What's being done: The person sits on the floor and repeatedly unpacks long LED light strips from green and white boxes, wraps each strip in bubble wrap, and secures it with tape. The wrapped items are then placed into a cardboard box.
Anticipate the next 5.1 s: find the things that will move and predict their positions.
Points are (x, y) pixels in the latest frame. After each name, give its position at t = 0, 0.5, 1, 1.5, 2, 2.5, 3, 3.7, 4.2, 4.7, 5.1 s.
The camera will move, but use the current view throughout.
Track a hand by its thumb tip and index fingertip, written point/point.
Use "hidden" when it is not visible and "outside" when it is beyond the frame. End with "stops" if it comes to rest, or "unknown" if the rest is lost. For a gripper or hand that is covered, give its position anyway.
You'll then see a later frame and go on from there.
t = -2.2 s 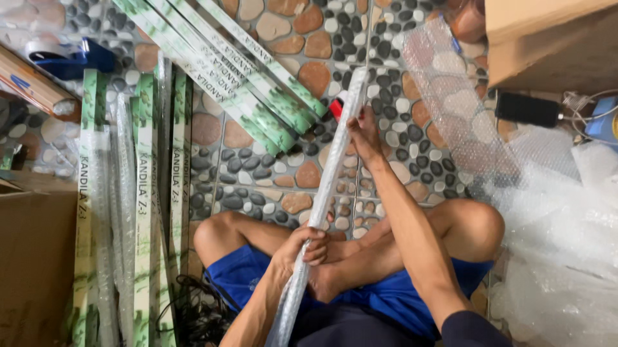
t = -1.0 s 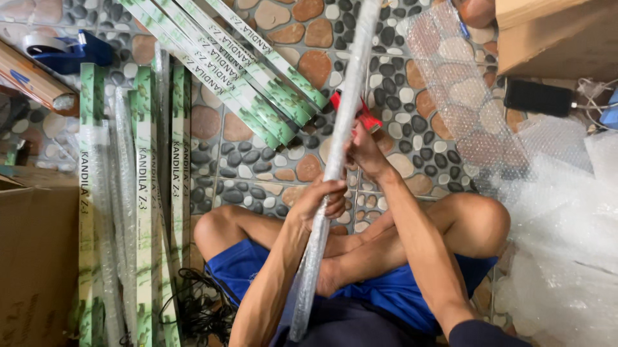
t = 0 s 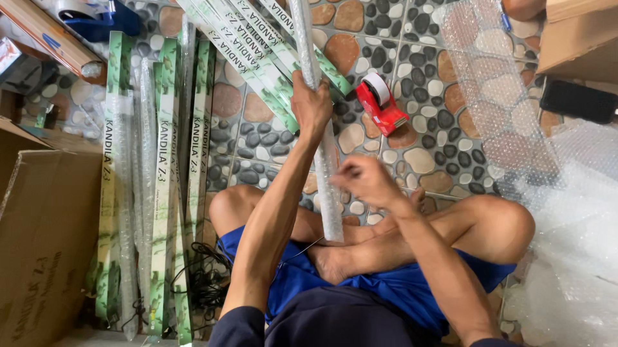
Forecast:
bubble-wrapped LED light strip: (311, 77) (319, 95) (182, 135) (137, 168) (156, 174) stops
pair of long green and white boxes: (235, 51) (235, 51) (235, 51) (223, 47) (251, 95) (259, 41) (277, 114) (261, 115) (259, 114) (262, 119) (263, 114)
left hand: (325, 86)/(313, 85) (310, 147)/(343, 145) (184, 168)/(205, 183) (150, 172)/(119, 166) (271, 78)/(276, 83) (254, 36)/(261, 12) (274, 132)/(251, 114) (286, 126)/(285, 124) (284, 120)/(289, 123) (289, 121)/(294, 124) (289, 123)/(295, 123)
right hand: (342, 175)/(346, 175) (298, 244)/(309, 236) (257, 223)/(271, 203) (290, 127)/(311, 94) (324, 241)/(348, 211) (515, 125)/(454, 95) (397, 185)/(391, 191) (384, 197)/(375, 174) (355, 209)/(364, 199) (377, 196)/(377, 194) (365, 206)/(360, 214)

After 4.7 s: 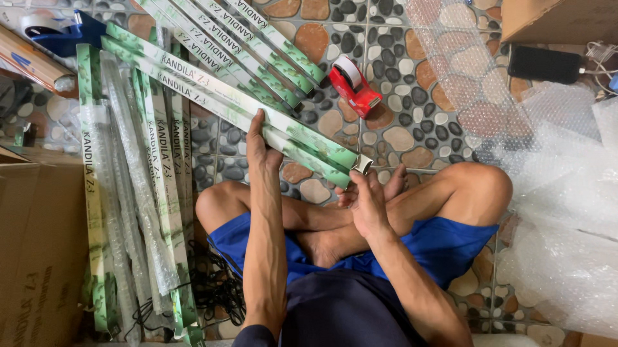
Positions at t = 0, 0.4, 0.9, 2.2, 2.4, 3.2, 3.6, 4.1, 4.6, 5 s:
pair of long green and white boxes: (224, 104) (225, 99) (225, 97) (250, 118) (219, 89) (165, 99) (165, 106) (134, 106) (160, 103) (137, 103)
black LED light strip with cord: hidden hidden hidden hidden hidden hidden hidden (384, 160) (339, 150) (346, 143)
left hand: (261, 111)/(267, 114) (261, 113)/(268, 114) (263, 118)/(268, 113) (255, 104)/(260, 99) (252, 94)/(248, 84) (185, 91)/(195, 79) (167, 105)/(179, 93) (134, 94)/(140, 89) (164, 96)/(173, 91) (131, 91)/(139, 87)
right hand: (353, 174)/(354, 173) (343, 185)/(340, 194) (347, 188)/(342, 198) (378, 170)/(383, 168) (380, 159)/(378, 152) (364, 146)/(362, 143) (354, 153)/(353, 153) (506, 199)/(508, 193) (367, 149)/(371, 155) (366, 161)/(372, 144)

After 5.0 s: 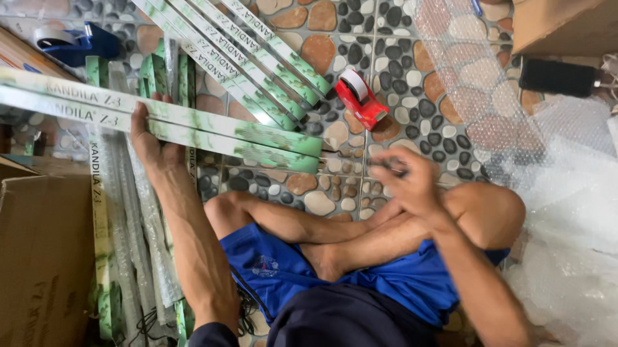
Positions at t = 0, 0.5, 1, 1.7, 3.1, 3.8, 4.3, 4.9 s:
pair of long green and white boxes: (145, 118) (116, 103) (67, 86) (109, 102) (161, 101) (46, 46) (191, 105) (187, 90)
pair of long green and white boxes: (251, 33) (251, 33) (251, 33) (251, 33) (251, 33) (251, 33) (251, 33) (234, 26)
black LED light strip with cord: (352, 159) (363, 154) (381, 106) (401, 59) (400, 70) stops
black LED light strip with cord: hidden hidden hidden hidden (387, 173) (431, 91) (407, 71) (420, 70)
left hand: (140, 106)/(147, 101) (109, 89)/(112, 87) (62, 77)/(69, 67) (110, 93)/(120, 85) (168, 94)/(172, 89) (41, 38)/(58, 24) (205, 92)/(205, 97) (213, 96)/(208, 103)
right hand: (372, 178)/(378, 161) (443, 189)/(445, 173) (455, 126)/(467, 122) (428, 101)/(439, 105) outside/(608, 181) (478, 124)/(487, 115) (411, 95)/(425, 85) (287, 95)/(300, 57)

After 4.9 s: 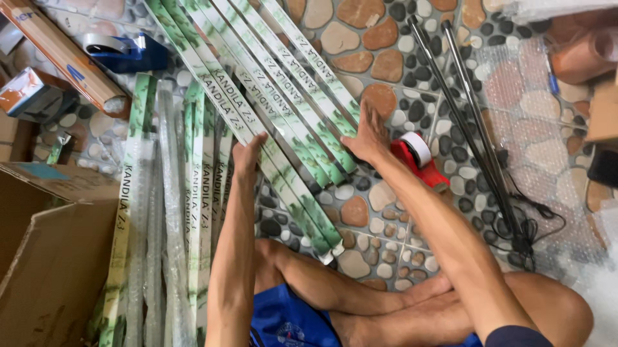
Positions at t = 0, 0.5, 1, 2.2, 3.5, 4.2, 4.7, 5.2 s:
pair of long green and white boxes: (309, 72) (300, 97) (362, 261) (358, 282) (346, 307) (351, 315) (329, 267) (328, 271)
left hand: (267, 134)/(258, 138) (280, 127)/(257, 126) (366, 228)/(378, 198) (319, 241)/(340, 226) (305, 245)/(322, 229) (295, 236)/(312, 217) (287, 227)/(309, 206) (298, 224)/(308, 204)
right hand: (342, 143)/(363, 105) (367, 196)/(384, 164) outside/(460, 337) (491, 314)/(481, 294) (478, 335)/outside outside/(478, 323) (466, 322)/(459, 298) outside/(451, 303)

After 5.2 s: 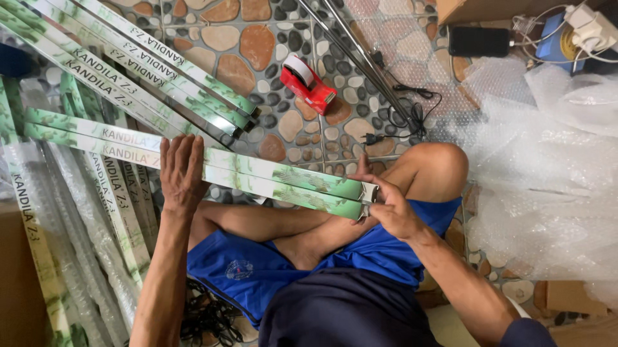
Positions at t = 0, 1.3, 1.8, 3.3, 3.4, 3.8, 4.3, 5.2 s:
pair of long green and white boxes: (193, 161) (194, 154) (211, 194) (57, 162) (75, 156) (40, 146) (54, 108) (89, 113)
black LED light strip with cord: hidden hidden hidden hidden hidden (381, 144) (363, 44) (351, 50)
left hand: (209, 169)/(201, 142) (212, 155)/(207, 135) (253, 156)/(221, 124) (75, 162)/(76, 144) (95, 154)/(94, 139) (65, 140)/(57, 130) (69, 100)/(73, 89) (101, 106)/(110, 95)
right hand: (366, 218)/(351, 182) (362, 186)/(360, 179) (328, 139)/(322, 146) unknown

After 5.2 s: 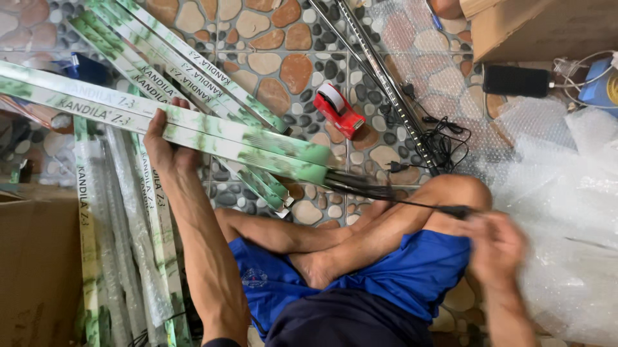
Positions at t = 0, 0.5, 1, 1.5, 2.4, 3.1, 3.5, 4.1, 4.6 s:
pair of long green and white boxes: (150, 119) (138, 114) (26, 96) (179, 121) (182, 113) stops
long green and white box: (207, 67) (207, 67) (207, 67) (207, 67) (199, 74) (110, 24) (225, 169) (193, 197) (185, 190)
black LED light strip with cord: (372, 192) (393, 213) (400, 160) (400, 73) (403, 78) stops
left hand: (161, 113)/(169, 105) (162, 115)/(165, 107) (34, 87)/(33, 83) (200, 127)/(188, 133) (225, 140)/(212, 137) (184, 44)/(129, 16) (242, 166)/(252, 164) (243, 200)/(218, 205) (226, 185)/(211, 189)
right hand: (485, 221)/(483, 225) (526, 197)/(517, 185) (466, 187)/(463, 173) (395, 79)/(401, 66) (277, 149)/(286, 124) (414, 187)/(408, 169) (401, 204)/(397, 201) (336, 254)/(327, 254) (317, 258)/(321, 245)

